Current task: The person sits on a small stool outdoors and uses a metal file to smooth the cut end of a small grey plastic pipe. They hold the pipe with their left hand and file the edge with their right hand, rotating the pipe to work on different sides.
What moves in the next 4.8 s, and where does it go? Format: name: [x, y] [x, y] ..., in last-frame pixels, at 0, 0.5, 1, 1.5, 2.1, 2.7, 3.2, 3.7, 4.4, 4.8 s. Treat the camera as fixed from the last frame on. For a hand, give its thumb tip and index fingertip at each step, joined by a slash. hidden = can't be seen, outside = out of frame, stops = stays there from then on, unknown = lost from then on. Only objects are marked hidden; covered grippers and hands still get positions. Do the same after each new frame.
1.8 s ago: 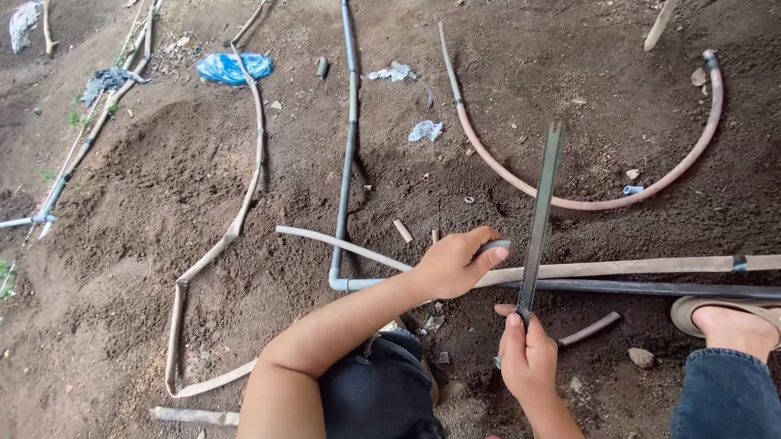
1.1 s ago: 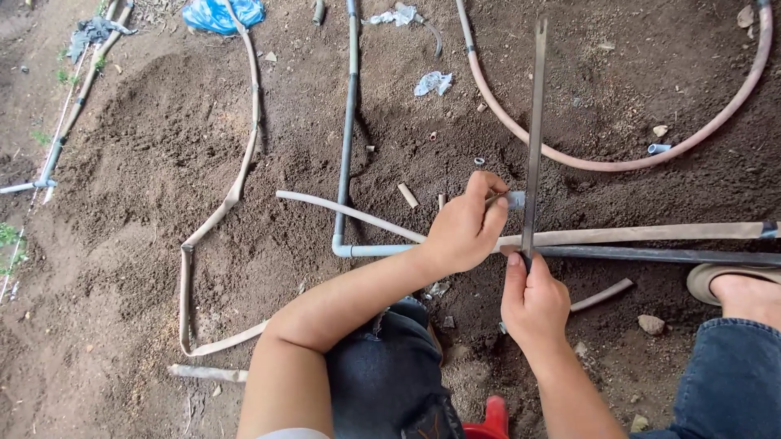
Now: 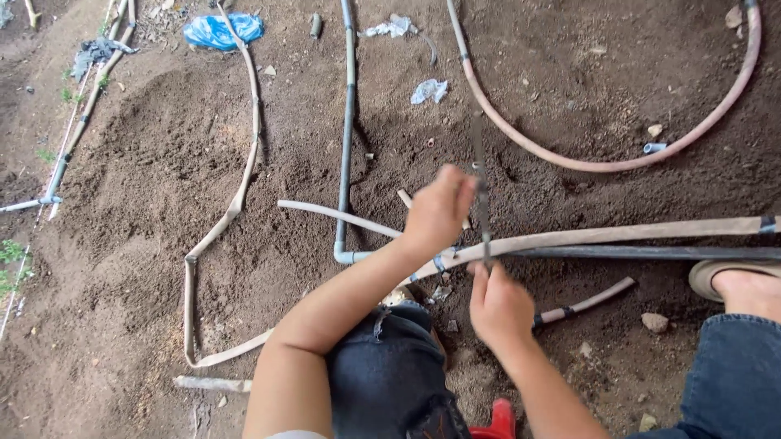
metal hacksaw blade: [481, 189] [488, 156] [524, 148] [492, 188] [529, 159] [528, 156] [525, 139] [528, 142] [534, 161] [543, 159]
left hand: [476, 188]/[470, 190] [479, 194]/[473, 199] [508, 219]/[496, 214] [485, 190]/[471, 189] [510, 220]/[498, 213] [508, 228]/[500, 220] [510, 218]/[497, 212] [511, 220]/[496, 212] [509, 227]/[499, 219] [513, 226]/[503, 218]
right hand: [484, 260]/[479, 275] [480, 249]/[475, 262] [504, 242]/[499, 252] [479, 269]/[470, 275] [503, 254]/[499, 261] [504, 245]/[497, 252] [504, 232]/[496, 241] [506, 234]/[498, 241] [510, 243]/[496, 252] [509, 244]/[498, 260]

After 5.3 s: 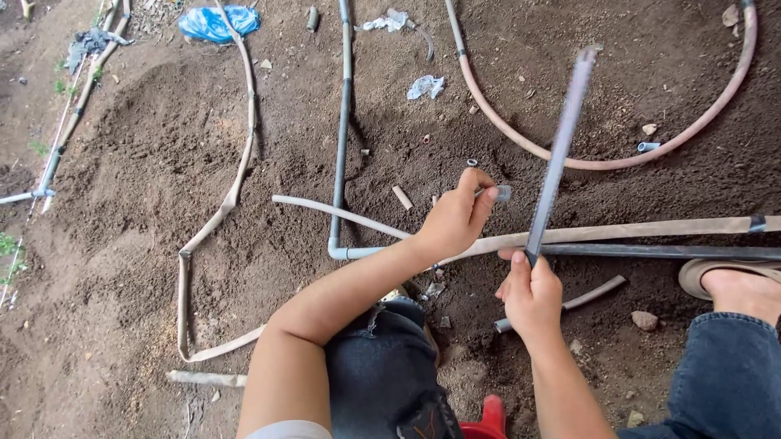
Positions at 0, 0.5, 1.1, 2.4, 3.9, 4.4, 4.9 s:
metal hacksaw blade: [560, 156] [524, 175] [509, 194] [468, 197] [553, 227] [553, 214] [531, 208]
short grey plastic pipe piece: [498, 193] [500, 194] [490, 187] [454, 154] [492, 200] [494, 216] [502, 218]
left hand: [492, 194]/[489, 187] [498, 196]/[491, 188] [498, 196]/[486, 188] [462, 159]/[450, 153] [492, 204]/[505, 191] [494, 217]/[512, 206] [496, 228]/[516, 207]
right hand: [521, 255]/[498, 259] [503, 279]/[493, 274] [496, 293]/[487, 288] [466, 280]/[458, 282] [517, 317]/[508, 308] [517, 314]/[506, 304] [512, 314]/[501, 301]

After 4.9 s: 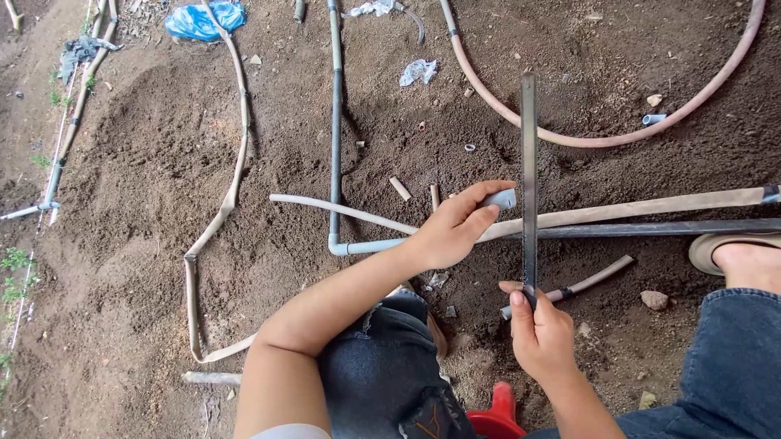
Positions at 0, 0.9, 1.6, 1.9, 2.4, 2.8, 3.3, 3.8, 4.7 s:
metal hacksaw blade: [530, 188] [520, 167] [486, 139] [489, 117] [479, 166] [514, 114] [531, 128] [478, 202] [530, 180]
short grey plastic pipe piece: [499, 200] [508, 199] [478, 167] [486, 170] [495, 182] [501, 192] [509, 204] [467, 158] hidden
left hand: [493, 211]/[513, 188] [511, 210]/[492, 202] [475, 175]/[465, 171] [483, 181]/[473, 176] [464, 164]/[456, 165] [494, 203]/[482, 200] [501, 201]/[489, 202] [465, 158]/[453, 159] [499, 227]/[489, 223]
right hand: [515, 298]/[503, 285] [510, 278]/[508, 262] [484, 244]/[476, 250] [488, 225]/[482, 238] [477, 234]/[472, 246] [498, 223]/[493, 233] [500, 235]/[490, 240] [477, 292]/[468, 287] [494, 257]/[483, 261]

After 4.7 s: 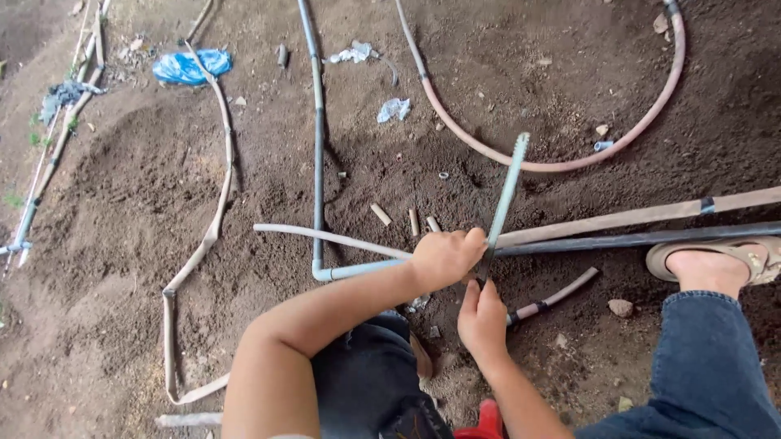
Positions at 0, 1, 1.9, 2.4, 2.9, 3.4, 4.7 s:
metal hacksaw blade: [503, 207] [488, 273] [490, 282] [518, 258] [499, 206] [479, 208] [466, 234]
short grey plastic pipe piece: hidden [461, 199] [460, 214] [464, 218] [474, 227] [472, 230] [453, 217]
left hand: [478, 251]/[468, 248] [458, 205]/[468, 184] [472, 224]/[477, 205] [475, 230]/[482, 211] [476, 237]/[469, 215] [465, 237]/[457, 224] [445, 225]/[434, 226]
right hand: [474, 279]/[465, 284] [491, 353]/[482, 349] [491, 357]/[481, 352] [502, 343]/[491, 333] [495, 314]/[487, 299] [491, 303]/[490, 291] [469, 278]/[466, 290]

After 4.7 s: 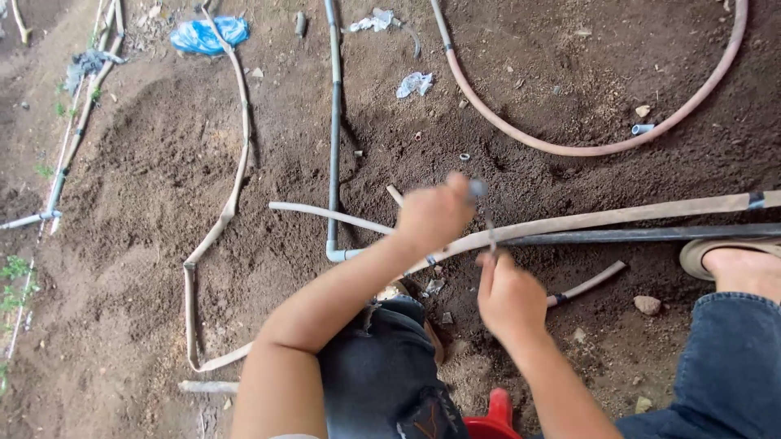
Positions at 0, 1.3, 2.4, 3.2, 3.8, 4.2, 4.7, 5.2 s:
metal hacksaw blade: [487, 207] [508, 170] [492, 202] [530, 234] [567, 226] [575, 224] [548, 218] [540, 209]
short grey plastic pipe piece: [473, 189] [501, 224] [472, 158] [462, 184] [478, 201] [479, 201] stops
left hand: [464, 198]/[453, 199] [487, 234]/[477, 227] [462, 173]/[453, 172] [475, 195]/[457, 177] [477, 209]/[486, 190] [475, 212]/[492, 188] [487, 209]/[499, 192] [492, 217]/[501, 192]
right hand: [489, 254]/[485, 265] [502, 244]/[510, 251] [494, 255]/[490, 265] [522, 324]/[512, 314] [540, 317]/[529, 309] [545, 316]/[534, 307] [528, 312]/[515, 303] [519, 308]/[507, 298]

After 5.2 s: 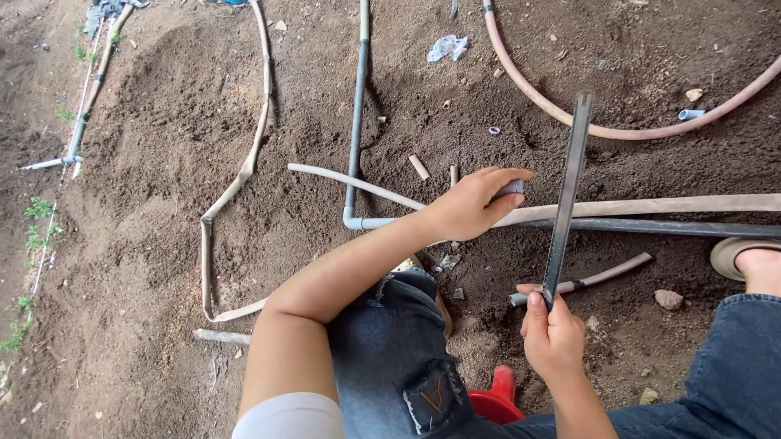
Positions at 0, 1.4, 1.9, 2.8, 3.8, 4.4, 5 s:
metal hacksaw blade: [566, 199] [549, 203] [548, 205] [552, 206] [550, 196] [549, 161] [523, 156]
short grey plastic pipe piece: [510, 188] [518, 259] [518, 256] [517, 228] [520, 219] [535, 204] [514, 177]
left hand: [517, 202]/[528, 177] [537, 258]/[536, 259] [538, 252]/[536, 256] [534, 216]/[534, 228] [530, 213]/[532, 204] [535, 191]/[527, 195] [509, 159]/[504, 169]
right hand: [533, 298]/[521, 288] [534, 314]/[510, 313] [536, 317]/[512, 315] [542, 315]/[519, 315] [531, 301]/[518, 295] [530, 265]/[516, 269] [508, 249]/[498, 255]

